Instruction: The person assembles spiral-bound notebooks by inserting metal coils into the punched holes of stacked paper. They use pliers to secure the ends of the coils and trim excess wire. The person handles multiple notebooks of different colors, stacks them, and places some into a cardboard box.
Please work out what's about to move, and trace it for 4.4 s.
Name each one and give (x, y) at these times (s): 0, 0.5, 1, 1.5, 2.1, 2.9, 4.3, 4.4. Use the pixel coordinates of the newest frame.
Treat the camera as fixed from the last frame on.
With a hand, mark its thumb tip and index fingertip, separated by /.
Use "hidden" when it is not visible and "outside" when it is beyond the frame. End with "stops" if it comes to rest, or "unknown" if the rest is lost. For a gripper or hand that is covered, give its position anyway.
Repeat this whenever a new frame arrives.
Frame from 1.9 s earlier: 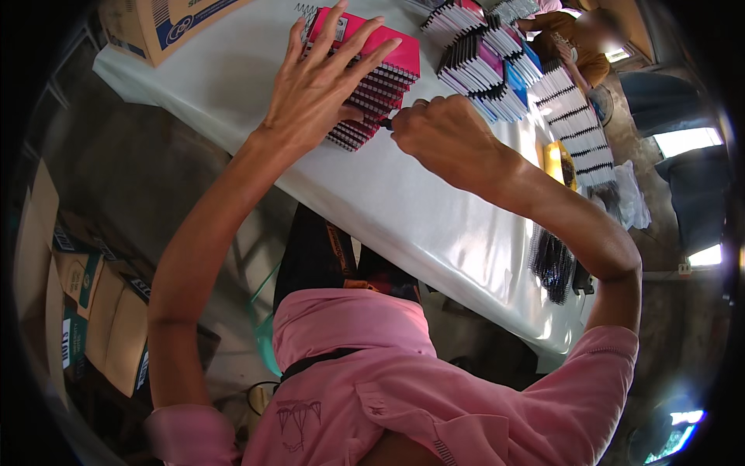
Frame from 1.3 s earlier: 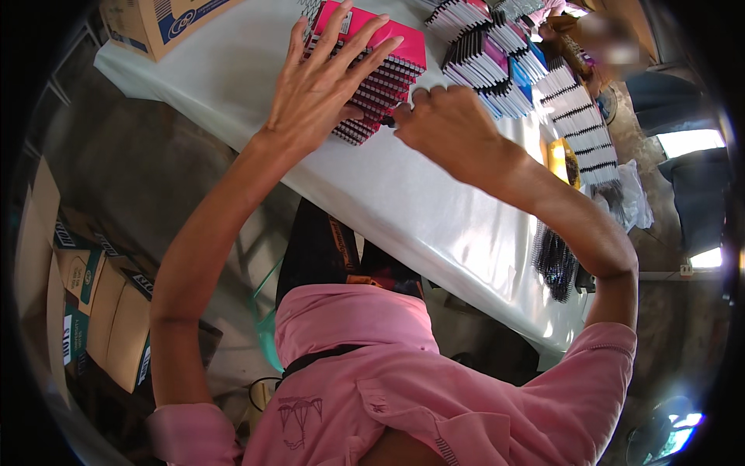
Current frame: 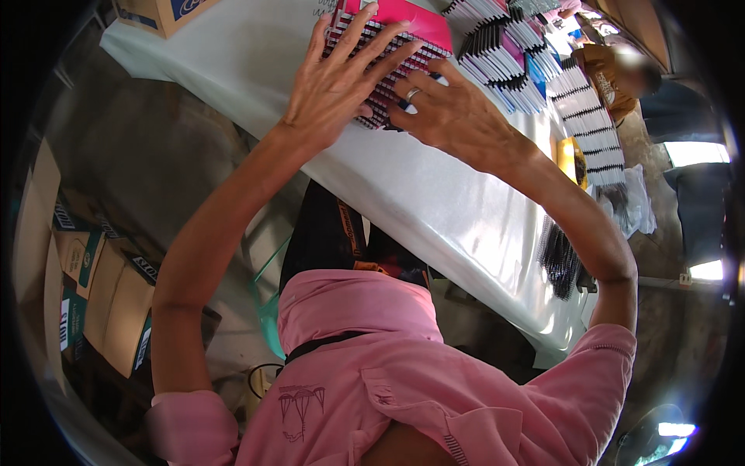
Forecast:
stack of pink spiral notebooks: (390, 56) (394, 56) (387, 55) (389, 54) (371, 50) (363, 50) (495, 93) (495, 93)
blue-handled cutting pliers: (406, 110) (411, 104) hidden hidden (481, 200) (472, 208) stops
left hand: (362, 88)/(405, 43) (360, 98)/(406, 53) (368, 112)/(418, 49) (361, 105)/(411, 50) outside (335, 43)/(339, 61) outside/(402, 1) (490, 17)/(469, 7)
right hand: (418, 120)/(403, 113) (423, 120)/(411, 107) (426, 148)/(417, 141) (410, 129)/(405, 127) (422, 194)/(436, 161) (445, 67)/(392, 90) (413, 111)/(454, 76) (454, 184)/(480, 159)

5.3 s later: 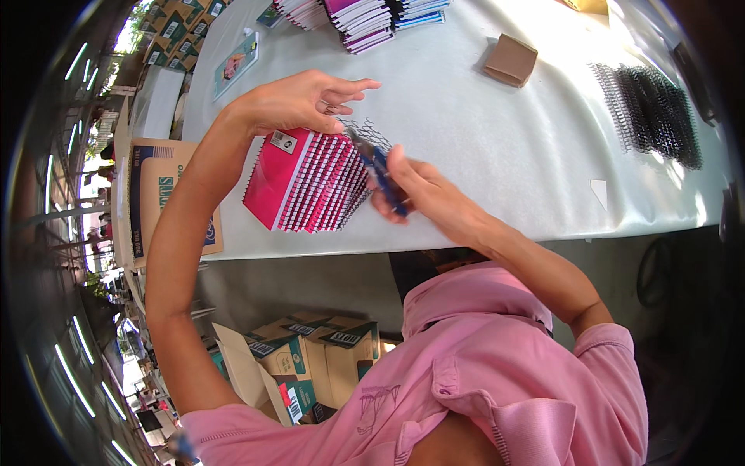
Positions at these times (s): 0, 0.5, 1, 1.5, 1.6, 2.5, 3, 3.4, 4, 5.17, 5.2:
blue-handled cutting pliers: (380, 172) (346, 170) (354, 179) (356, 182) (361, 184) (358, 175) (363, 175) (372, 189) (378, 191) stops
left hand: (346, 130)/(374, 87) (341, 122)/(371, 79) (339, 120)/(372, 77) (344, 130)/(379, 89) (345, 128)/(379, 89) (348, 132)/(380, 92) (348, 137)/(386, 100) (349, 136)/(389, 100) (360, 141)/(394, 113) (364, 144)/(382, 127) (364, 145)/(382, 127)
right hand: (389, 143)/(369, 192) (364, 128)/(337, 192) (368, 138)/(331, 202) (368, 147)/(339, 208) (376, 142)/(343, 202) (371, 149)/(352, 200) (376, 153)/(359, 202) (383, 156)/(353, 210) (385, 157)/(361, 210) (392, 158)/(366, 207) (392, 159)/(365, 208)

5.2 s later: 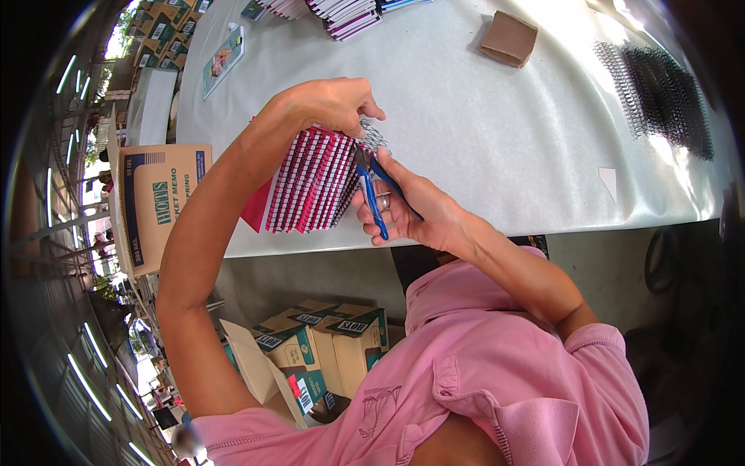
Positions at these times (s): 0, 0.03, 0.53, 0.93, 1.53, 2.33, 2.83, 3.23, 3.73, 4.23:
stack of pink spiral notebooks: (303, 181) (303, 181) (304, 181) (308, 183) (312, 185) (299, 173) (293, 166) (291, 167) (269, 187) (269, 187)
blue-handled cutting pliers: (375, 186) (375, 187) (381, 187) (385, 192) (391, 195) (394, 196) (391, 189) (390, 190) (506, 102) (513, 119)
left hand: (355, 135)/(374, 115) (355, 135)/(374, 115) (357, 138)/(383, 111) (361, 139)/(390, 111) (365, 140)/(397, 111) (368, 141)/(404, 111) (373, 144)/(413, 112) (375, 144)/(416, 112) (393, 140)/(429, 99) (249, 237)/(208, 217)
right hand: (384, 148)/(358, 203) (384, 150)/(357, 205) (388, 149)/(367, 201) (390, 155)/(372, 206) (397, 160)/(374, 209) (400, 162)/(378, 210) (402, 166)/(390, 214) (399, 170)/(382, 212) (475, 143)/(483, 83) (397, 169)/(397, 147)

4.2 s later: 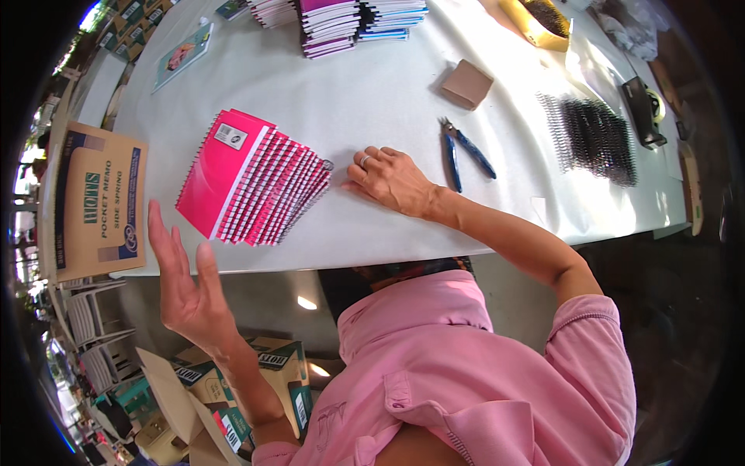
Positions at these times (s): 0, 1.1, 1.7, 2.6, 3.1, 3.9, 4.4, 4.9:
stack of pink spiral notebooks: (250, 177) (248, 198) (247, 160) (267, 139) (268, 139) (267, 134) (271, 129) (272, 128)
blue-handled cutting pliers: (461, 151) (461, 151) (456, 148) (293, 107) (275, 111) (267, 119) (271, 140) (278, 143)
left hand: (202, 235)/(160, 203) (286, 248)/(245, 240) (258, 220)/(245, 211) (267, 130)/(248, 106) (270, 135)/(250, 119) (272, 142)/(250, 108) (276, 145)/(251, 104) (279, 154)/(252, 104)
right hand: (346, 189)/(350, 167) outside (453, 159)/(463, 138) (336, 105)/(288, 96) (317, 83)/(270, 115) (306, 100)/(272, 123) (303, 120)/(277, 134) (320, 125)/(283, 139)

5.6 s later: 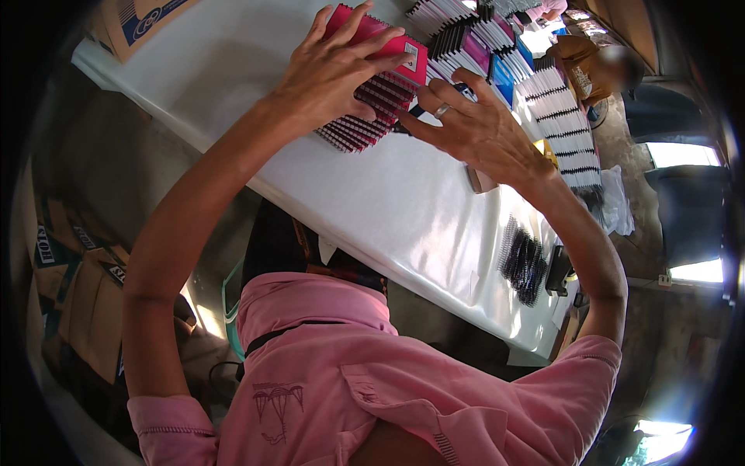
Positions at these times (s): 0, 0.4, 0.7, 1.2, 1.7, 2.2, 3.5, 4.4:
blue-handled cutting pliers: (417, 116) (418, 118) (417, 121) (418, 120) (410, 122) (411, 125) (398, 138) (387, 147)
left hand: (367, 113)/(417, 67) (363, 99)/(412, 65) (369, 104)/(422, 66) (383, 101)/(423, 78) (363, 99)/(419, 74) (371, 101)/(428, 69) (340, 132)/(407, 78) (345, 134)/(402, 83)
right hand: (441, 124)/(413, 117) (432, 138)/(417, 119) (433, 133)/(420, 123) (442, 125)/(418, 117) (429, 135)/(414, 124) (435, 139)/(415, 123) (411, 149)/(399, 135) (408, 165)/(399, 159)

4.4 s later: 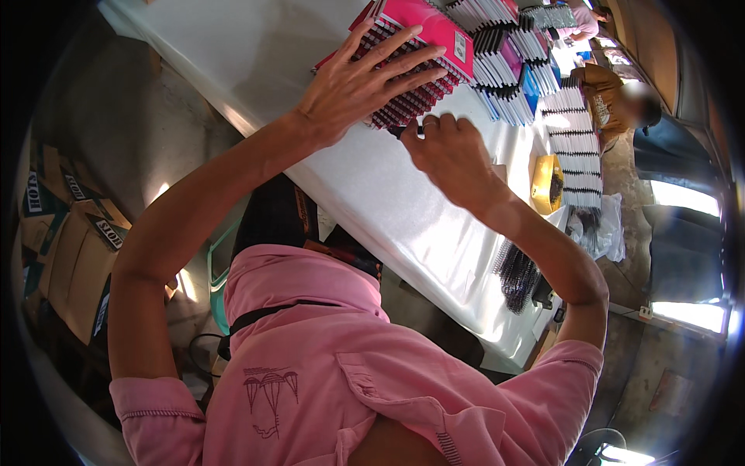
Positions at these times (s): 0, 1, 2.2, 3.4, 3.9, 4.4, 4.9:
stack of pink spiral notebooks: (405, 63) (411, 55) (403, 67) (392, 68) (450, 41) outside (531, 0)
blue-handled cutting pliers: (410, 132) (423, 156) (439, 193) stops
left hand: (371, 111)/(444, 71) (374, 123)/(434, 64) (388, 95)/(361, 87) (372, 98)/(368, 18) (478, 9)/(431, 12) outside outside
right hand: (430, 153)/(423, 146) (423, 177)/(428, 153) (428, 14)/(381, 55) (451, 77)/(389, 64) (474, 47)/(422, 43) (548, 1)/(532, 2) (560, 8)/(543, 11)

